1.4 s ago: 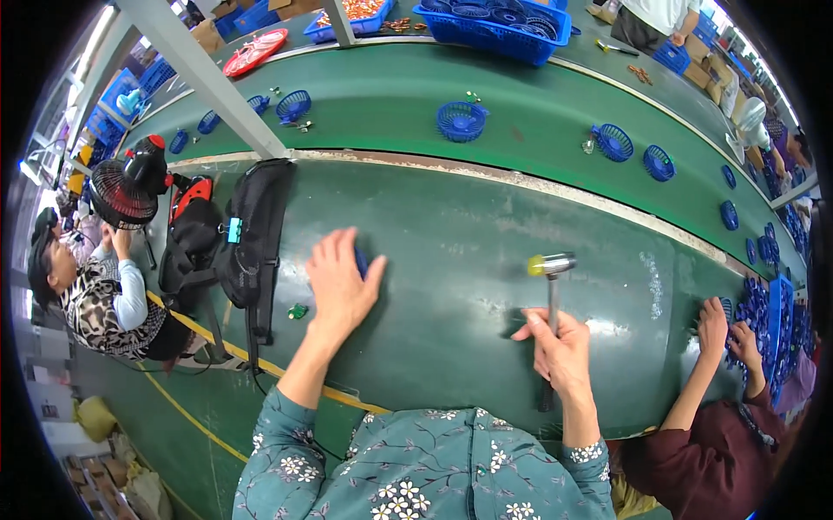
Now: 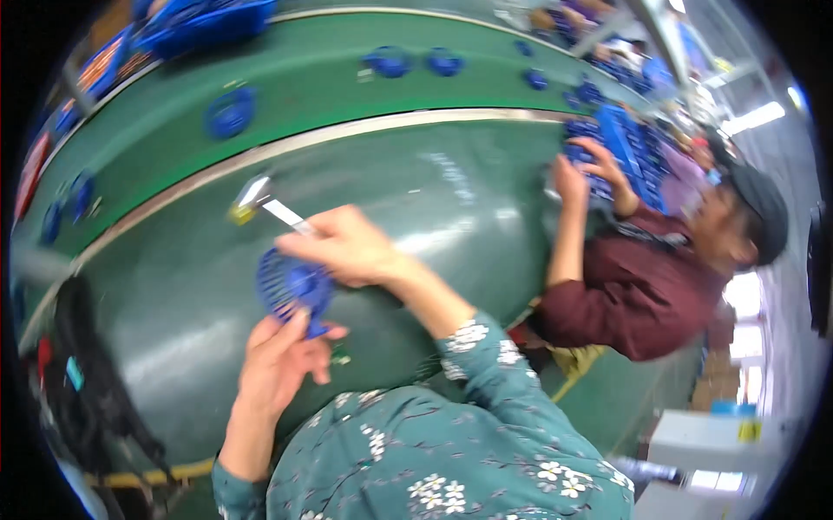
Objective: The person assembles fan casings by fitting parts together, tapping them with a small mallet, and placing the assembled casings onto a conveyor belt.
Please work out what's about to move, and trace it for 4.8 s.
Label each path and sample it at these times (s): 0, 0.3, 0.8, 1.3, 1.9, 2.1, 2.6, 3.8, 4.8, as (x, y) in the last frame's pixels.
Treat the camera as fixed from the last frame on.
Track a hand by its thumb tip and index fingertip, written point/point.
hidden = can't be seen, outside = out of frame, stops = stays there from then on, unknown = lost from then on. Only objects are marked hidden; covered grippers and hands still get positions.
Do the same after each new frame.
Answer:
small mallet with yellow tip: (286, 216) (296, 244) (318, 272) (317, 291) (299, 286) (357, 211) (348, 229) (383, 238) (478, 202)
blue fan casing with wired circuit board: (293, 283) (275, 274) (270, 268) (290, 270) (289, 264) (301, 272) (313, 296) (295, 295) (280, 309)
blue fan casing with wired circuit board: (52, 221) (52, 221) (52, 221) (52, 221) (52, 221) (52, 221) (87, 187) (156, 367) (156, 367)
left hand: (299, 309)/(318, 307) (277, 297)/(289, 297) (283, 289)/(300, 290) (304, 298)/(307, 290) (278, 281)/(300, 299) (219, 262)/(216, 264) (96, 208)/(90, 199) (305, 336)/(310, 311) (308, 333)/(271, 295)
right hand: (287, 241)/(302, 254) (294, 261)/(301, 270) (334, 320)/(326, 293) (346, 311)/(341, 290) (311, 297)/(305, 281) (328, 253)/(333, 251) (332, 258)/(338, 264) (380, 264)/(376, 237) (465, 210)/(468, 214)

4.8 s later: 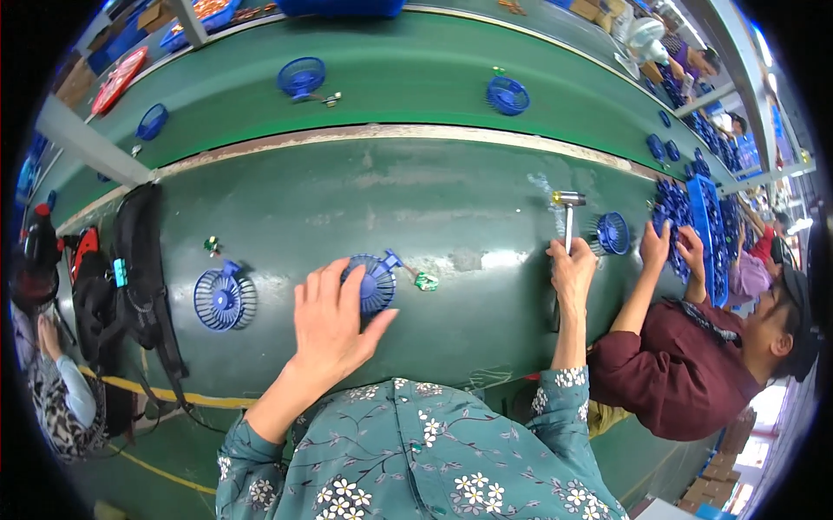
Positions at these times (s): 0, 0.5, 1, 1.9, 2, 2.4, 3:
small mallet with yellow tip: (568, 238) (468, 250) (454, 260) (455, 264) (455, 263) (450, 262) (425, 282)
blue fan casing with wired circuit board: (366, 283) (382, 295) (398, 305) (395, 307) (394, 307) (389, 305) (383, 304)
left hand: (384, 313)/(362, 267) (388, 323)/(376, 263) (403, 335)/(397, 271) (402, 336)/(393, 273) (401, 335)/(391, 272) (395, 332)/(385, 269) (396, 330)/(381, 270)
right hand: (554, 242)/(556, 246) (451, 263)/(439, 265) (439, 266)/(423, 279) (434, 270)/(420, 282) (433, 270)/(418, 281) (428, 271)/(412, 274) (414, 294)/(420, 286)

